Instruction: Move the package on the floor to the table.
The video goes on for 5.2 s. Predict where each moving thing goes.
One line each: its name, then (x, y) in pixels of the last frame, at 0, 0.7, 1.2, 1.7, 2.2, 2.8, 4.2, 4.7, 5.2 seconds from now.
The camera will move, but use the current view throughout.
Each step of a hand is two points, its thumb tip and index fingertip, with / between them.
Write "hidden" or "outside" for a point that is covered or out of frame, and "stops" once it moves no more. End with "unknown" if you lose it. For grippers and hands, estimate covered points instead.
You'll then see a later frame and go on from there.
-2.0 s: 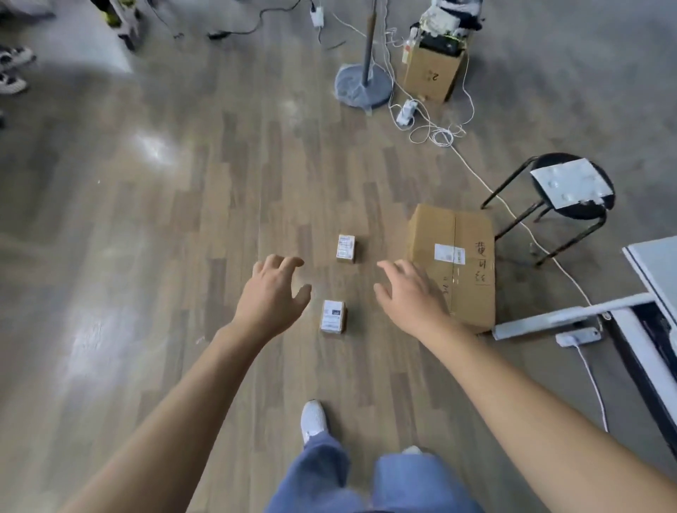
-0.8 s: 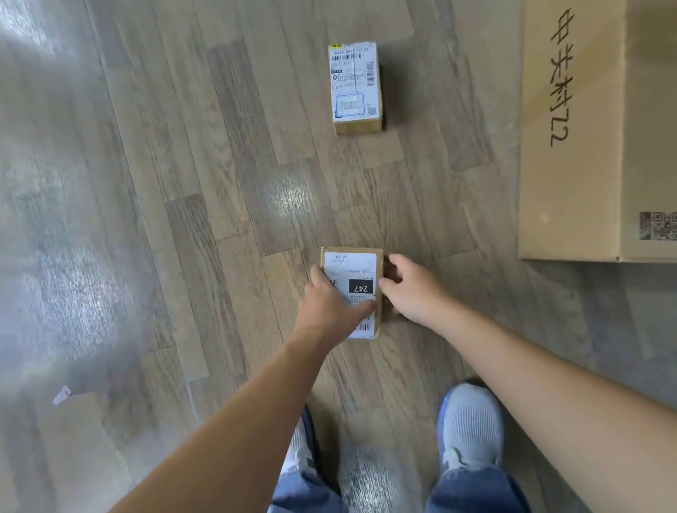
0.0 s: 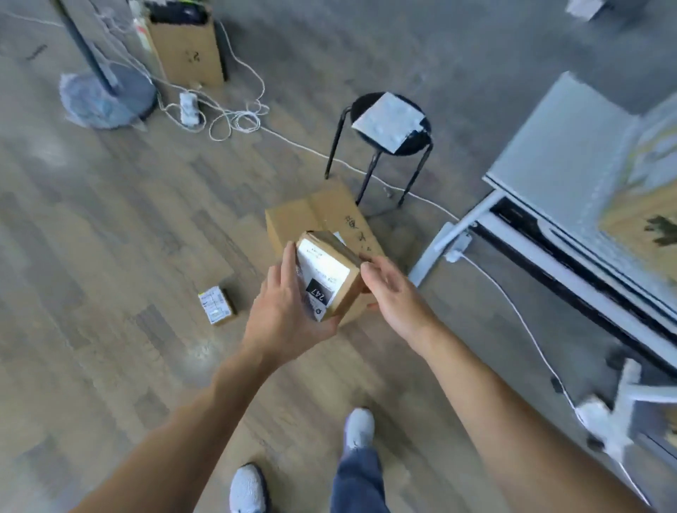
small cardboard package with black 247 label: (328, 276) outside outside outside outside outside outside stops
left hand: (346, 316)/(290, 239) outside outside outside outside outside outside outside (218, 222)/(220, 205)
right hand: (361, 260)/(351, 256) outside unknown

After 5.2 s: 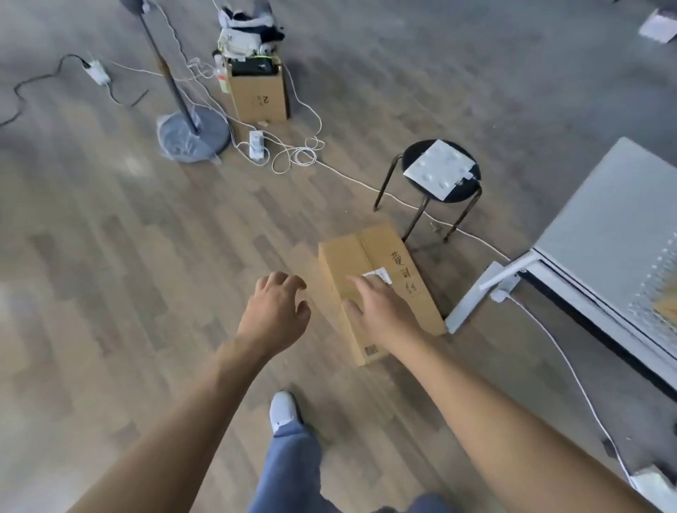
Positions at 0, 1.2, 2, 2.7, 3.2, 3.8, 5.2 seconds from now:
small cardboard package with yellow-cornered label: hidden (281, 298) (581, 270) hidden hidden hidden hidden
left hand: (302, 300)/(302, 283) (290, 313)/(272, 291) (556, 320)/(539, 233) unknown
right hand: (348, 296)/(349, 276) (303, 301)/(302, 293) (566, 271)/(575, 253) unknown

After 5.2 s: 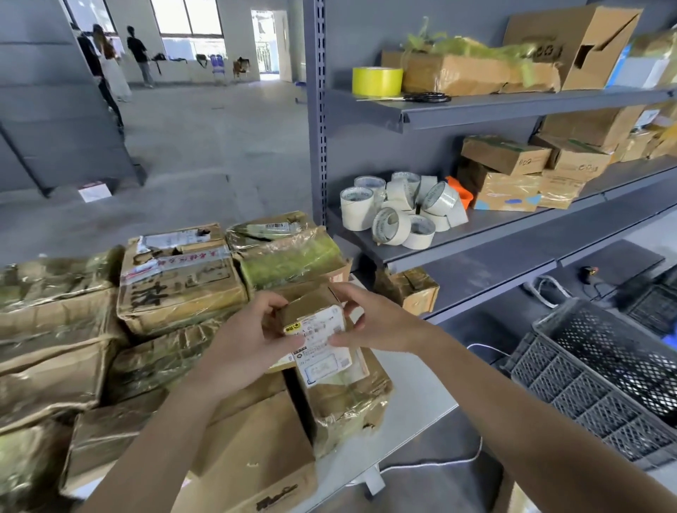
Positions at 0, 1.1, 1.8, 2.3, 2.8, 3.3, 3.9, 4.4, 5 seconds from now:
small cardboard package with black 247 label: (111, 444) (111, 444) (111, 444) (111, 444) (111, 444) (111, 444) (111, 444) (111, 444) (143, 454)
small cardboard package with yellow-cornered label: (318, 338) (376, 318) (335, 304) (336, 304) stops
brown box with red-stamped white label: (284, 323) (297, 328) (286, 329) (288, 330) (287, 327) (290, 327) (274, 331) stops
left hand: (307, 336)/(293, 305) (281, 342)/(274, 307) (282, 340)/(268, 296) (283, 344)/(271, 291) (288, 339)/(274, 280) (291, 346)/(271, 290) (192, 379)/(200, 323) (184, 366)/(176, 343) (138, 452)/(162, 371)
right hand: (326, 339)/(321, 286) (384, 324)/(382, 287) (348, 303)/(342, 282) (345, 308)/(348, 295) (340, 256)/(347, 253) (333, 253)/(341, 244) (265, 291)/(264, 273) (227, 310)/(222, 298) (189, 375)/(178, 343)

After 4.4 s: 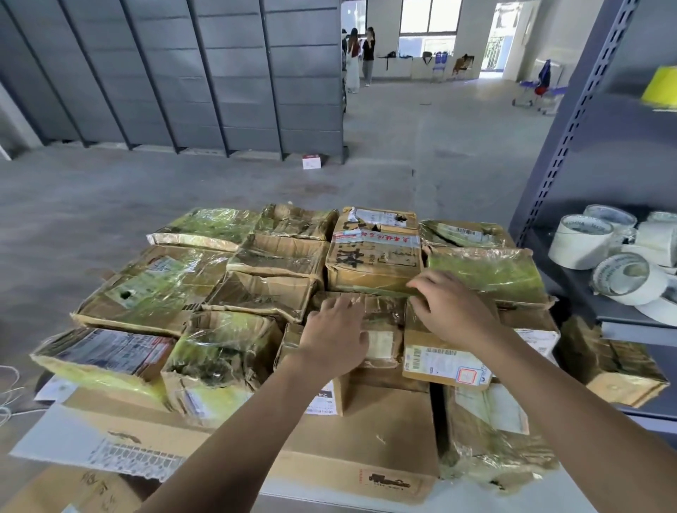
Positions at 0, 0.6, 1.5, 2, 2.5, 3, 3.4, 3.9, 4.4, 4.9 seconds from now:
small cardboard package with yellow-cornered label: (532, 334) (532, 334) (532, 334) (532, 334) (532, 334) (532, 334) (532, 334) (532, 334) (603, 395) (573, 395)
brown box with red-stamped white label: (447, 345) (447, 345) (447, 345) (447, 345) (447, 345) (482, 343) (455, 339) (440, 336) stops
left hand: (364, 327)/(362, 305) (314, 373)/(348, 322) (264, 318)/(278, 299) (260, 336)/(266, 324) (342, 335)/(345, 326) (500, 348)/(512, 317) (452, 345)/(460, 319) (568, 391)/(571, 373) (600, 393)/(597, 379) (581, 400)/(573, 383)
right hand: (410, 296)/(407, 283) (361, 336)/(360, 305) (315, 382)/(316, 335) (304, 381)/(305, 333) (398, 335)/(398, 323) (559, 309)/(553, 308) (510, 349)/(504, 317) (567, 382)/(558, 359) (603, 417)/(588, 390) (562, 414)/(550, 385)

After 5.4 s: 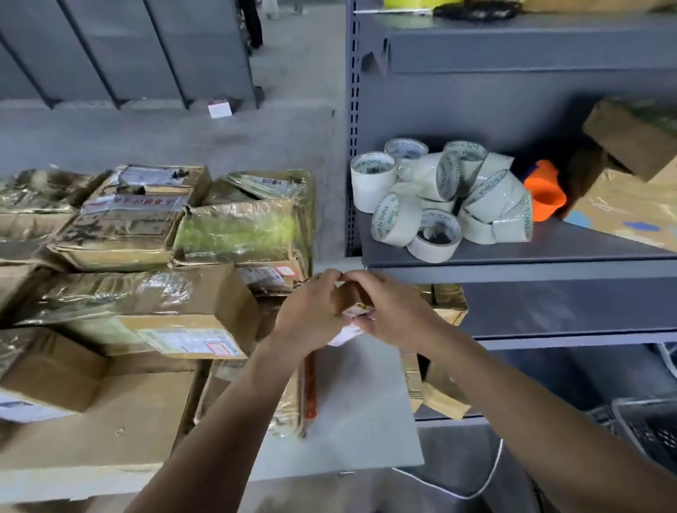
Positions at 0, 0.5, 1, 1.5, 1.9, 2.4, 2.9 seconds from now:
small cardboard package with yellow-cornered label: (350, 312) (274, 289) (242, 303) (231, 309) (200, 317) stops
brown box with red-stamped white label: (190, 312) (199, 321) (207, 315) (210, 313) (221, 309) (229, 310) (229, 310)
left hand: (348, 314)/(343, 284) (223, 249)/(235, 230) (215, 310)/(232, 260) (232, 325)/(226, 254) (218, 323)/(200, 255) (143, 302)/(142, 264) (30, 315)/(48, 295)
right hand: (353, 317)/(343, 273) (277, 289)/(294, 237) (265, 299)/(290, 238) (245, 299)/(288, 248) (233, 273)/(250, 235) (196, 259)/(219, 234) (173, 293)/(177, 278)

